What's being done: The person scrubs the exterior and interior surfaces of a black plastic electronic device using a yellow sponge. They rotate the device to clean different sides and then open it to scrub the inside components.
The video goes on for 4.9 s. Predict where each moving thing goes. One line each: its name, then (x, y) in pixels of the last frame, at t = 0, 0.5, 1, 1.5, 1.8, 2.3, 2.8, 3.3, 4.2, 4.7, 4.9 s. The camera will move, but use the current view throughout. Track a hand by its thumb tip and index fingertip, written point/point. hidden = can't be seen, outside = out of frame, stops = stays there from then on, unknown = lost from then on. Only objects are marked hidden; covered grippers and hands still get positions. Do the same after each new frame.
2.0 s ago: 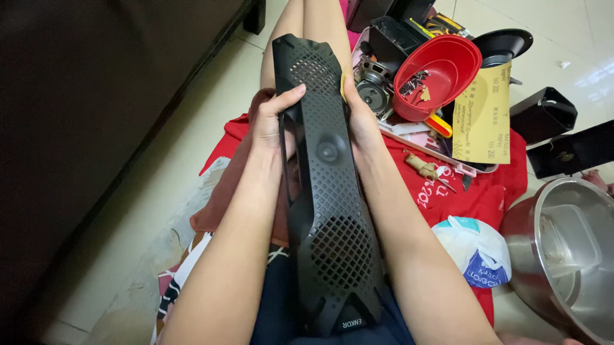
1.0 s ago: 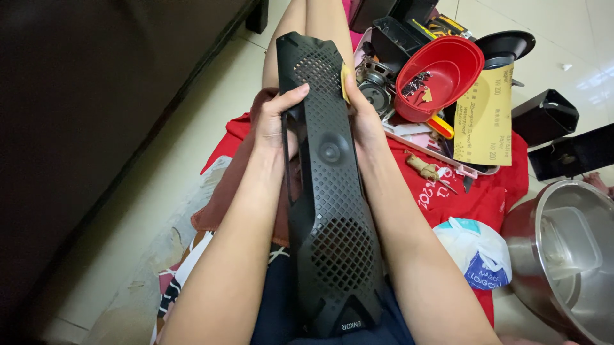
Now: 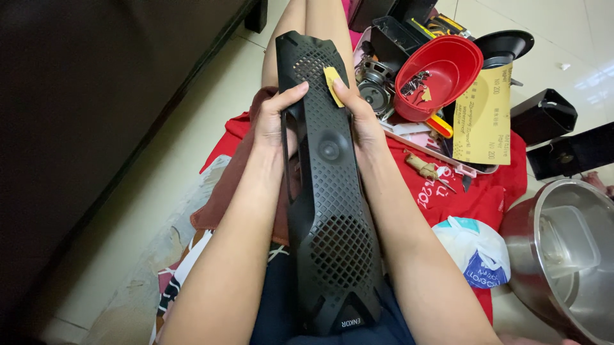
small yellow scrubbing piece: (333, 84) (333, 84) (344, 86) (335, 83) (329, 85) (341, 84) (327, 92) (338, 85) (330, 89) (327, 89) (326, 95)
left hand: (326, 83)/(314, 75) (332, 83)/(315, 80) (324, 82)/(312, 79) (326, 84)/(314, 79) (334, 84)/(310, 88) (327, 80)/(310, 80) (329, 85)/(308, 90) (335, 80)/(311, 89) (325, 83)/(305, 93) (319, 84)/(305, 87) (317, 72)/(312, 76)
right hand: (327, 89)/(326, 74) (324, 84)/(324, 78) (342, 81)/(332, 78) (331, 88)/(329, 77) (333, 86)/(328, 78) (333, 80)/(323, 77) (321, 88)/(322, 86) (327, 77)/(321, 84) (320, 95)/(320, 97) (321, 89)/(320, 96) (316, 97)/(320, 100)

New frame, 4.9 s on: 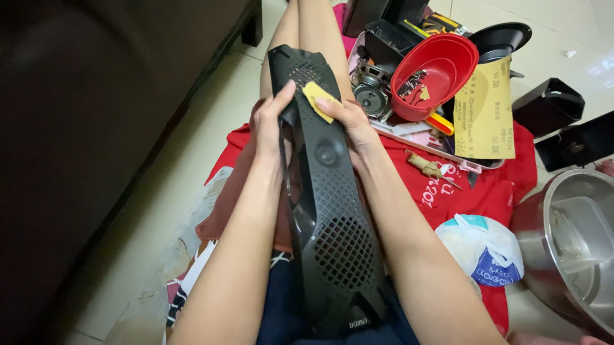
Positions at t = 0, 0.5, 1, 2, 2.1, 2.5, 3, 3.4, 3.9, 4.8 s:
black plastic speaker casing: (327, 171) (320, 177) (322, 178) (318, 179) (318, 182) (319, 176) (310, 178) (315, 181) (312, 182) (319, 184)
small yellow scrubbing piece: (319, 100) (308, 120) (299, 112) (292, 105) (292, 104) (286, 124) (281, 95) (275, 133) (284, 123) (301, 105)
left hand: (309, 78)/(305, 82) (323, 112)/(324, 79) (320, 159)/(309, 125) (295, 123)/(299, 120) (293, 126)/(298, 123) (285, 157)/(295, 143) (277, 96)/(278, 102) (274, 146)/(276, 140) (272, 109)/(279, 98) (304, 134)/(310, 109)
right hand: (310, 102)/(315, 105) (308, 115)/(318, 114) (316, 87)/(299, 99) (312, 84)/(304, 99) (309, 81)/(302, 96) (301, 78)/(300, 96) (297, 86)/(300, 101) (299, 98)/(301, 109) (311, 99)/(301, 105) (305, 103)/(302, 113)

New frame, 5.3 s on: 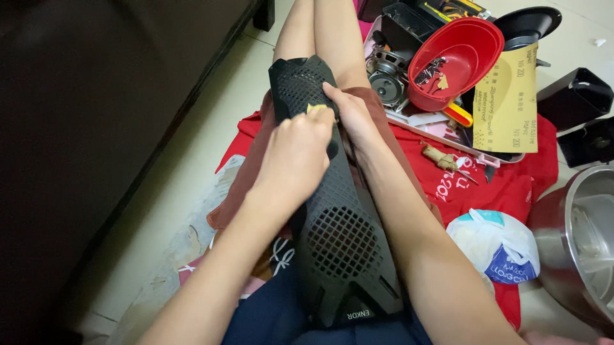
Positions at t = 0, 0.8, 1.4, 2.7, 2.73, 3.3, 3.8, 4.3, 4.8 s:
black plastic speaker casing: (334, 171) (325, 169) (325, 168) (351, 149) (351, 149) (349, 151) (353, 157) (351, 153) (356, 152)
small yellow scrubbing piece: (317, 110) (307, 125) (289, 115) (325, 145) (327, 142) (333, 121) (347, 138) (369, 153) (371, 116)
left hand: (316, 139)/(326, 127) (297, 139)/(309, 137) (283, 132)/(295, 129) (317, 158)/(329, 155) (319, 155)/(331, 152) (328, 136)/(336, 133) (339, 154)/(353, 144) (337, 180)/(366, 169) (342, 136)/(357, 133)
right hand: (316, 84)/(315, 95) (311, 67)/(314, 81) (314, 71)/(316, 85) (381, 67)/(374, 70) (382, 67)/(374, 70) (376, 68)/(371, 73) (382, 69)/(374, 74) stops

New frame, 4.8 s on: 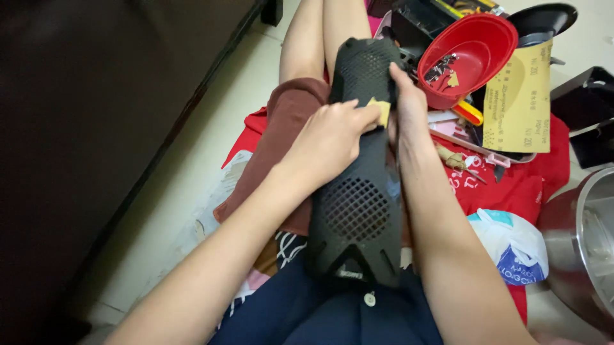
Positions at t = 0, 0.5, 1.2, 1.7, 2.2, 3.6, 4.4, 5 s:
black plastic speaker casing: (363, 149) (358, 151) (348, 147) (349, 150) stops
small yellow scrubbing piece: (379, 112) (392, 156) (356, 85) (352, 109) (343, 130) (336, 131) (359, 107) (337, 110)
left hand: (348, 132)/(364, 129) (364, 191)/(398, 163) (345, 96)/(350, 98) (344, 126)/(350, 120) (336, 150)/(343, 133) (331, 148)/(336, 136) (346, 126)/(358, 105) (335, 130)/(340, 126)
right hand: (391, 66)/(381, 67) (387, 65)/(378, 69) (369, 58)/(354, 76) (369, 59)/(358, 69) (373, 64)/(361, 72) (373, 62)/(363, 69) stops

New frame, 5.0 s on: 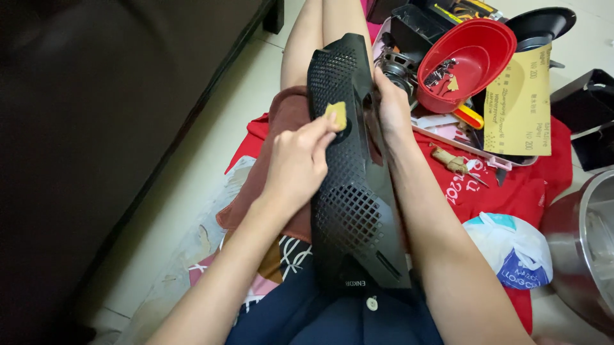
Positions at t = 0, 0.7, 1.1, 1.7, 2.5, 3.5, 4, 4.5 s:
black plastic speaker casing: (353, 153) (358, 155) (358, 160) (358, 158) (359, 159) (361, 161) (360, 165) (353, 152)
small yellow scrubbing piece: (336, 115) (347, 120) (345, 133) (354, 96) (350, 93) (374, 81) (385, 119) (397, 165)
left hand: (334, 134)/(339, 130) (343, 140)/(347, 128) (342, 152)/(344, 135) (347, 117)/(349, 100) (346, 110)/(349, 107) (365, 104)/(375, 96) (370, 111)/(380, 94) (374, 187)/(390, 177)
right hand: (374, 67)/(364, 74) (370, 66)/(362, 73) (371, 70)/(365, 78) (376, 74)/(366, 81) (375, 70)/(366, 79) (383, 74)/(372, 87) (401, 70)/(372, 84) (395, 68)/(364, 86)

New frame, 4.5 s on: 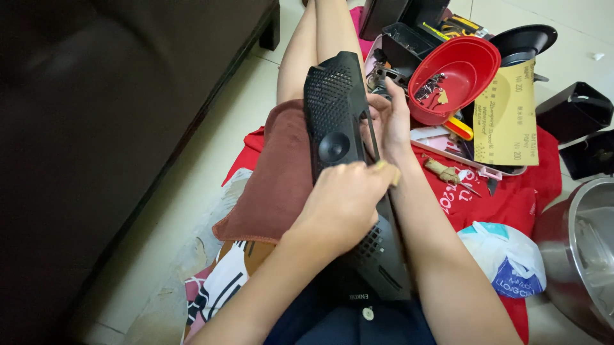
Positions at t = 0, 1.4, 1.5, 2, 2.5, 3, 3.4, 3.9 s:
black plastic speaker casing: (347, 161) (365, 99) (365, 100) (374, 92) (381, 85) (381, 85) (381, 85) (376, 89)
small yellow scrubbing piece: (390, 172) (283, 121) (283, 121) (293, 124) (312, 121) (337, 111) (328, 123) (360, 109)
left hand: (367, 194)/(383, 184) (265, 132)/(276, 121) (267, 133)/(277, 124) (276, 133)/(286, 124) (289, 123)/(301, 121) (315, 108)/(318, 97) (320, 122)/(320, 117) (341, 121)/(333, 122)
right hand: (386, 81)/(357, 98) (376, 78)/(375, 82) (374, 75)/(374, 79) (396, 74)/(402, 83) (412, 58)/(418, 59) (332, 107)/(335, 91) (330, 134)/(330, 129) (359, 122)/(359, 113)

